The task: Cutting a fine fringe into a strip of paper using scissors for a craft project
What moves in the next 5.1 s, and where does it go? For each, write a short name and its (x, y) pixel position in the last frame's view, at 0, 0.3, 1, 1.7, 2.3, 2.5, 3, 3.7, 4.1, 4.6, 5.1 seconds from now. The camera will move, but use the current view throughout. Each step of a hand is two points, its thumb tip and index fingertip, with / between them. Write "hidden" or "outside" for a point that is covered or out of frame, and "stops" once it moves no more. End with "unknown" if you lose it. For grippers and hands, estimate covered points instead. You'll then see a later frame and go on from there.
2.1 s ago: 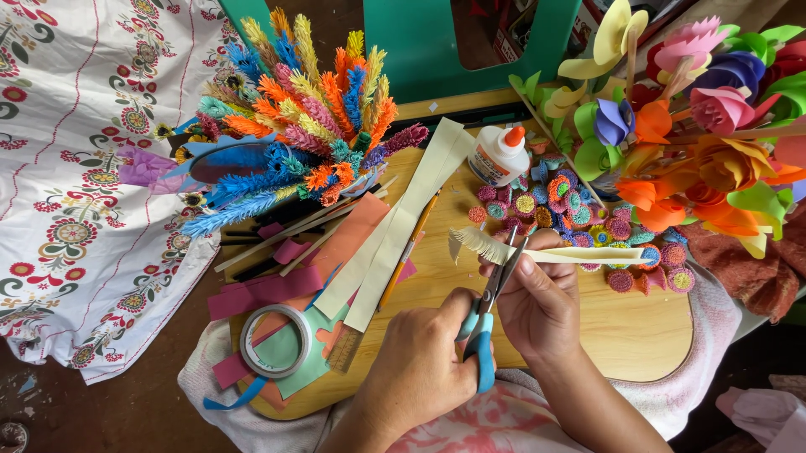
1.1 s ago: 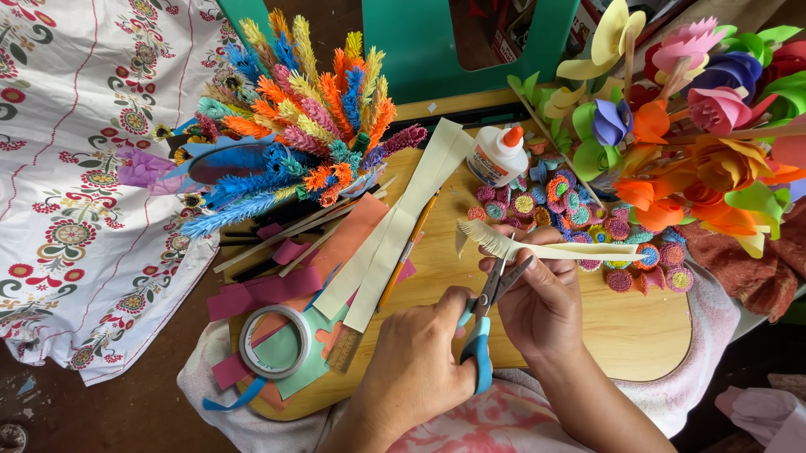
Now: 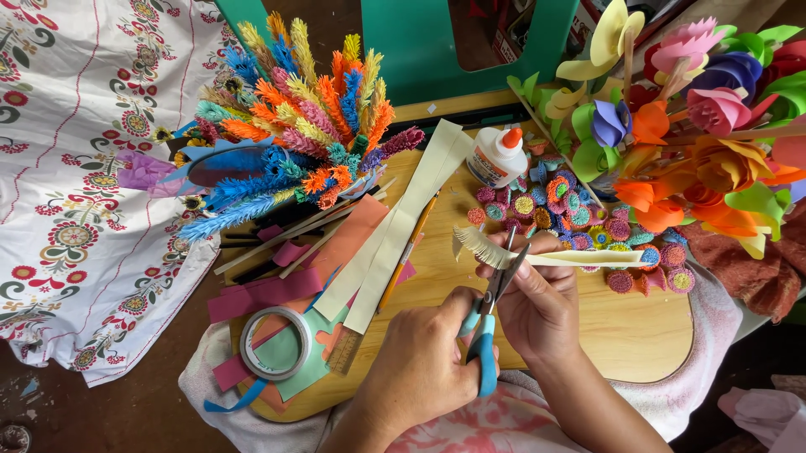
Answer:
left hand: (481, 354)/(479, 322) (473, 352)/(475, 323) (472, 350)/(471, 325) (467, 350)/(473, 324) (471, 348)/(472, 326) (470, 348)/(471, 327) (463, 349)/(465, 330) (461, 348)/(460, 333) (459, 349)/(474, 316) (478, 342)/(476, 314) (479, 340)/(473, 323)

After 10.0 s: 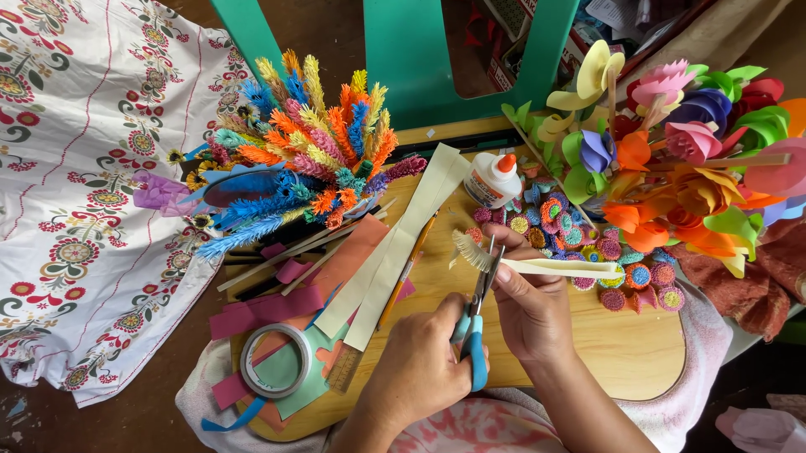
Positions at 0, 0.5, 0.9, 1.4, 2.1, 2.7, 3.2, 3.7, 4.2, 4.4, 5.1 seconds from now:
blue-handled scissors: (475, 308) (475, 310) (476, 311) (474, 312) (467, 323) (479, 320) (479, 313) stops
cream paper strip with fringe: (526, 267) (526, 267) (523, 266) (526, 265) (540, 244) (533, 268) stops
left hand: (474, 347)/(465, 333) (476, 348)/(462, 339) (475, 353)/(462, 338) (475, 353)/(464, 337) (468, 369)/(452, 352) (479, 367)/(470, 344) (473, 356)/(470, 332) (476, 355)/(470, 336) (482, 350)/(467, 339) (481, 350)/(469, 338) (467, 350)/(466, 336)
right hand: (497, 274)/(501, 268) (499, 274)/(501, 264) (500, 275)/(503, 270) (506, 269)/(507, 271) (532, 246)/(509, 217) (517, 271)/(511, 262) (509, 274)/(510, 267) stops

